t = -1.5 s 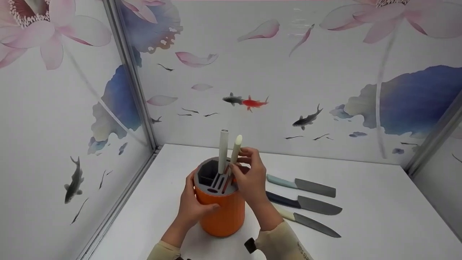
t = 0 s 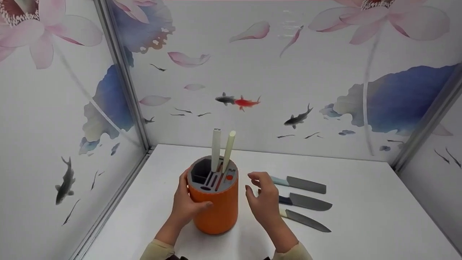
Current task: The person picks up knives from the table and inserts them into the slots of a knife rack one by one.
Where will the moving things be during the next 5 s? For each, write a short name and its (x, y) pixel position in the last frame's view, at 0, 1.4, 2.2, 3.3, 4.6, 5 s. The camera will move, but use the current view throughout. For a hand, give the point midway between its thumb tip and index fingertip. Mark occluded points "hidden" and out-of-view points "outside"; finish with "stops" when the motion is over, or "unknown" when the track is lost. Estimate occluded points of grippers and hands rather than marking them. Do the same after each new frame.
cream-handled pointed knife: (296, 217) (296, 217) (297, 218) (280, 227) (270, 196) (271, 197)
right hand: (251, 181) (269, 200) (274, 207) (260, 216) (270, 188) (270, 188)

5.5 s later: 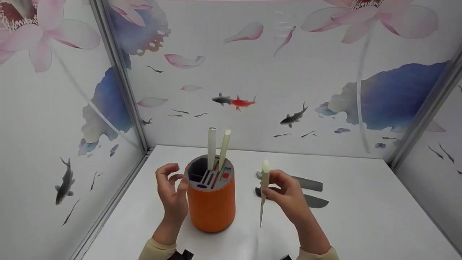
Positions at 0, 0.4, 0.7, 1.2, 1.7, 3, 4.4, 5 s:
cream-handled pointed knife: (263, 192) (260, 191) (256, 192) (254, 191) (253, 192) (250, 192) (208, 189) (197, 184)
left hand: (186, 173) (215, 177) (237, 175) (253, 176) (256, 179) (256, 180) (197, 179) (181, 183)
right hand: (265, 184) (260, 185) (256, 184) (252, 186) (252, 188) (251, 190) (238, 191) (229, 192)

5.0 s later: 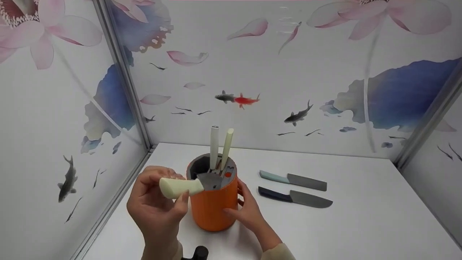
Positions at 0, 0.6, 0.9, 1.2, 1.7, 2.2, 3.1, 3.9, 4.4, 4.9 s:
cream-handled pointed knife: (199, 185) (207, 166) (207, 158) (207, 152) (212, 152) (216, 154) (217, 152) (221, 151) stops
left hand: (183, 183) (203, 166) (205, 153) (209, 141) (218, 141) (223, 146) (224, 143) (222, 146) (210, 157) (194, 168)

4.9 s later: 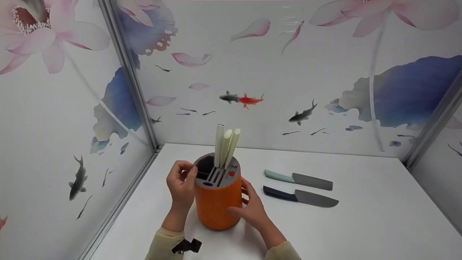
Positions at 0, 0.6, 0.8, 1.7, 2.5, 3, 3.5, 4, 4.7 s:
navy-handled knife: (300, 196) (300, 196) (300, 196) (300, 196) (300, 196) (301, 197) (302, 199) (302, 202) (298, 206)
left hand: (198, 167) (200, 172) (205, 174) (211, 178) stops
right hand: (236, 189) (236, 190) (236, 190) (237, 190) (264, 184) (277, 192) (277, 196) (278, 201) (273, 204)

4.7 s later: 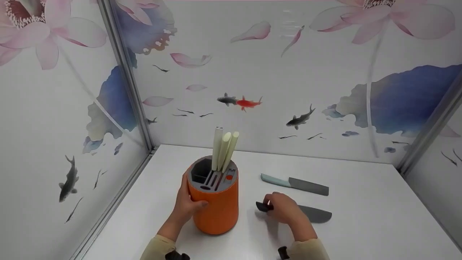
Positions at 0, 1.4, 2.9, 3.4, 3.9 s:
navy-handled knife: (295, 212) (273, 201) (266, 205) (261, 209) (248, 215)
left hand: (208, 182) (208, 182) (201, 175) (208, 193) (241, 206)
right hand: (269, 209) (271, 187) (271, 189) (264, 195) (250, 202)

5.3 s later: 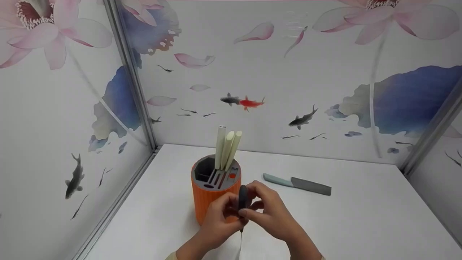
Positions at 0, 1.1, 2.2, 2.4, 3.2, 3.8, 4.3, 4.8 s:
navy-handled knife: (243, 214) (222, 205) (203, 198) (196, 191) (186, 164) (193, 161) (200, 162) (205, 160)
left hand: (249, 210) (229, 199) (201, 187) (194, 181) (182, 154) (192, 156) (204, 159) (212, 163)
right hand: (242, 203) (239, 190) (235, 194) stops

